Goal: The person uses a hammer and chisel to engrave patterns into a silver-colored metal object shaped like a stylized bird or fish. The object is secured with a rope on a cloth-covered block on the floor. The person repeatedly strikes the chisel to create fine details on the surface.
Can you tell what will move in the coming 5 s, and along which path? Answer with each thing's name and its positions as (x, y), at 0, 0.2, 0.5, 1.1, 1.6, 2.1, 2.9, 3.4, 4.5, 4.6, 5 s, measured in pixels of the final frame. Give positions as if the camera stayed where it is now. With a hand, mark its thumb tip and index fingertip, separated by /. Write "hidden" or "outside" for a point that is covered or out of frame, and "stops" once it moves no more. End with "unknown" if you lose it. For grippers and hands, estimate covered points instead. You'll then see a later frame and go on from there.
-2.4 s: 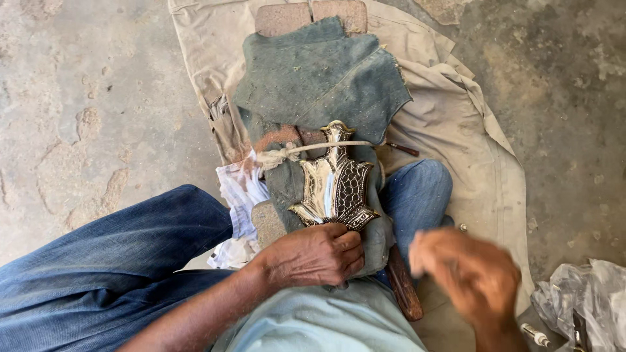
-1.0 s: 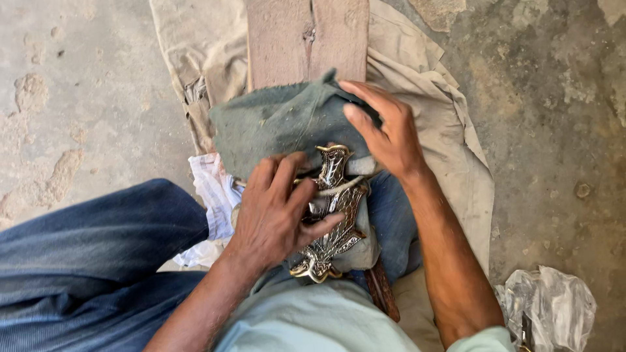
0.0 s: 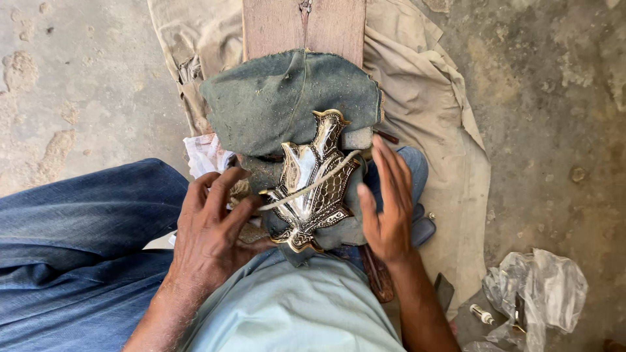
off-white rope: (311, 186) (311, 190) (306, 202) (317, 199) stops
wooden mallet stick: (377, 269) (377, 269) (377, 269) (412, 224) (423, 231) (522, 137) (490, 98) (467, 110) (451, 118) (503, 103) (456, 110)
small steel chisel: hidden (308, 286) (13, 33) (306, 290) (288, 130) (344, 110) (358, 102) (360, 101) (354, 99) (356, 98) (350, 99)
left hand: (271, 245)/(257, 199) (264, 251)/(259, 202) (240, 194)/(247, 170) (294, 328)/(306, 310) (302, 162)/(291, 152) (343, 141)/(342, 109) (350, 139)/(350, 103) (350, 138)/(350, 103) (348, 136)/(350, 101) (347, 138)/(350, 103) (346, 134)/(347, 97)
right hand: (363, 186)/(370, 156) (364, 168)/(361, 151) (395, 215)/(400, 193) (398, 248)/(425, 208) (412, 247)/(437, 210) (448, 208)/(486, 153) (472, 165)/(471, 133) (468, 162)/(466, 123) (478, 170)/(478, 151) (474, 169)/(475, 158) (477, 163)/(475, 138)

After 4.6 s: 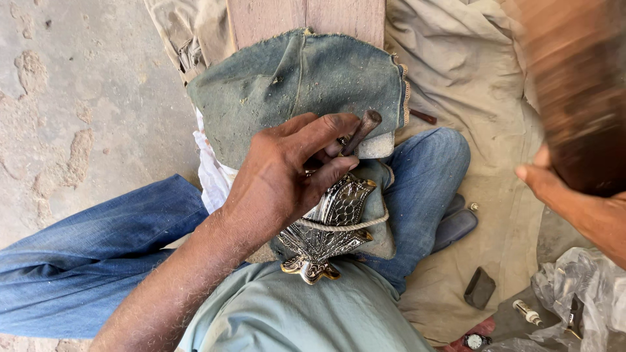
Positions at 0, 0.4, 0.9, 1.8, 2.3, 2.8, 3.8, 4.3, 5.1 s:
wooden mallet stick: (582, 103) (509, 120) (612, 152) (520, 146) (624, 230) (624, 85) (542, 74) outside outside
small steel chisel: (360, 133) (352, 134) (352, 130) (358, 137) (331, 128) stops
left hand: (353, 168)/(355, 124) (352, 164)/(351, 117) (349, 167)/(348, 121) (350, 170)/(355, 125) (339, 168)/(333, 120) (338, 159)/(324, 116) (334, 159)/(325, 115) (333, 160)/(325, 113) (330, 163)/(326, 118)
right hand: (523, 175)/(526, 157) (529, 176)/(530, 139) (538, 161)/(552, 111) (534, 189)/(539, 166) (612, 194)/outside (605, 174)/(617, 149) (610, 137)/(583, 89) (620, 127)/(620, 131) outside/(607, 115)

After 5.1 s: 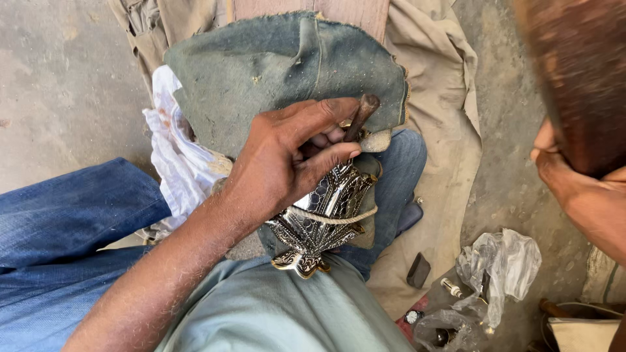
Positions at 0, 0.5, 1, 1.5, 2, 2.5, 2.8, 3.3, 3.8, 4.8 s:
wooden mallet stick: (582, 93) (607, 96) (581, 102) outside (587, 77) (618, 108) (601, 148) (507, 169) (550, 168) (506, 168)
small steel chisel: (361, 117) (361, 120) (364, 124) (328, 97) (323, 100) (367, 119) (396, 117) (398, 116) (397, 119) (396, 124)
left hand: (352, 154)/(356, 109) (354, 156)/(360, 107) (353, 161)/(363, 108) (335, 138)/(327, 102) (335, 134)/(322, 100) (367, 139)/(370, 105) (380, 129)/(398, 98) (376, 138)/(398, 99) (372, 136)/(398, 101) (370, 139)/(396, 105)
right hand: (553, 165)/(536, 132) (556, 165)/(541, 125) (562, 184)/(544, 135) (545, 165)/(568, 130) (550, 156)/(577, 134) (543, 199)/(605, 164) (495, 225)/(554, 196) (475, 232)/(527, 198) (494, 218)/(543, 203) (494, 224)/(535, 194)

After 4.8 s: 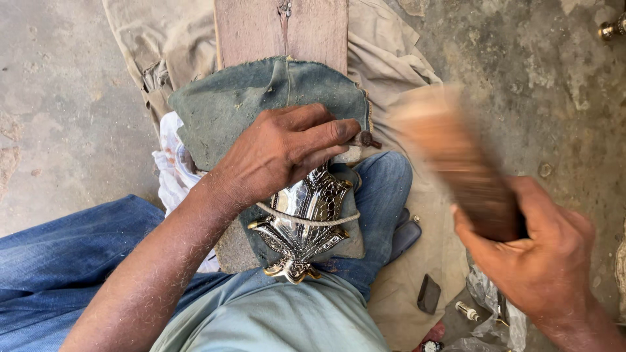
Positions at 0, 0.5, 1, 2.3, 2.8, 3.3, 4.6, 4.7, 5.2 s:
wooden mallet stick: (465, 171) (436, 182) (486, 181) (486, 171) (444, 176) (478, 161) (439, 165) (497, 141) (470, 143)
small steel chisel: (359, 140) (352, 137) (356, 141) (354, 139) (351, 135) (348, 137) (337, 132) (342, 131) (340, 125)
left hand: (342, 153)/(356, 125) (339, 154)/(359, 126) (337, 151)/(356, 123) (341, 151)/(354, 122) (341, 150)/(352, 119) (337, 151)/(350, 121) (335, 146)/(339, 119) (337, 146)/(338, 121) (335, 144)/(335, 116)
right hand: (466, 221)/(492, 189) (459, 225)/(487, 198) (462, 220)/(491, 199) (473, 212)/(501, 185) (474, 215)/(498, 197) (467, 204)/(498, 181) (470, 197)/(493, 171) (459, 189)/(488, 166) (473, 186)/(500, 181)

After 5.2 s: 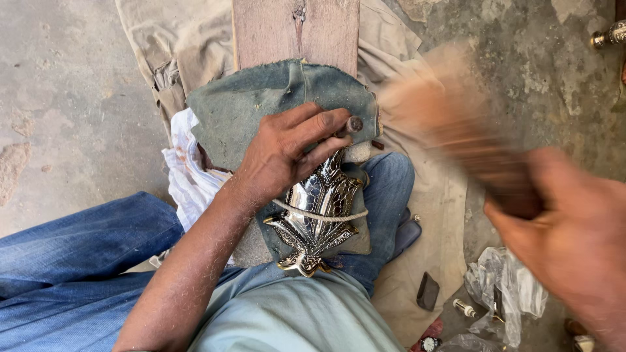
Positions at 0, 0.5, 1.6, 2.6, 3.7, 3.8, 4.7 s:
wooden mallet stick: (474, 147) (531, 129) (438, 168) (440, 178) (600, 167) (602, 176) (595, 200)
right hand: (477, 188)/(502, 182) (476, 195)/(502, 177) (483, 202)/(512, 179) (471, 203)/(498, 179) (521, 183)/(539, 181) (518, 185)/(536, 181) (539, 178)/(547, 189)

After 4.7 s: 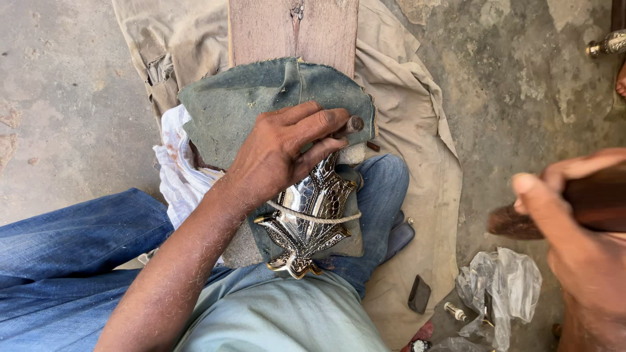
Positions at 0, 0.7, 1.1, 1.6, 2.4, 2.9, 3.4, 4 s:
engraved silver metal ornament: (310, 203) (310, 203) (301, 202) (303, 217) (313, 213) stops
wooden mallet stick: (592, 203) (381, 218) (381, 215) (383, 217) (392, 220) (498, 164) (481, 144) (530, 159)
small steel chisel: (350, 126) (271, 204) (359, 289) (366, 298) (338, 150) (350, 144) (350, 144) (358, 148)
left hand: (342, 147)/(346, 118) (290, 226)/(284, 205) (338, 293)/(357, 278) (336, 305)/(357, 284) (333, 170)/(339, 146) (339, 164)/(352, 130) (338, 164)/(354, 129) (340, 171)/(361, 136)
right hand: (538, 181)/(545, 192) (363, 227)/(370, 215) (361, 222)/(377, 200) (363, 222)/(384, 197) (370, 228)/(383, 208) (436, 224)/(446, 200) (489, 198)/(492, 164) (470, 185)/(477, 159)

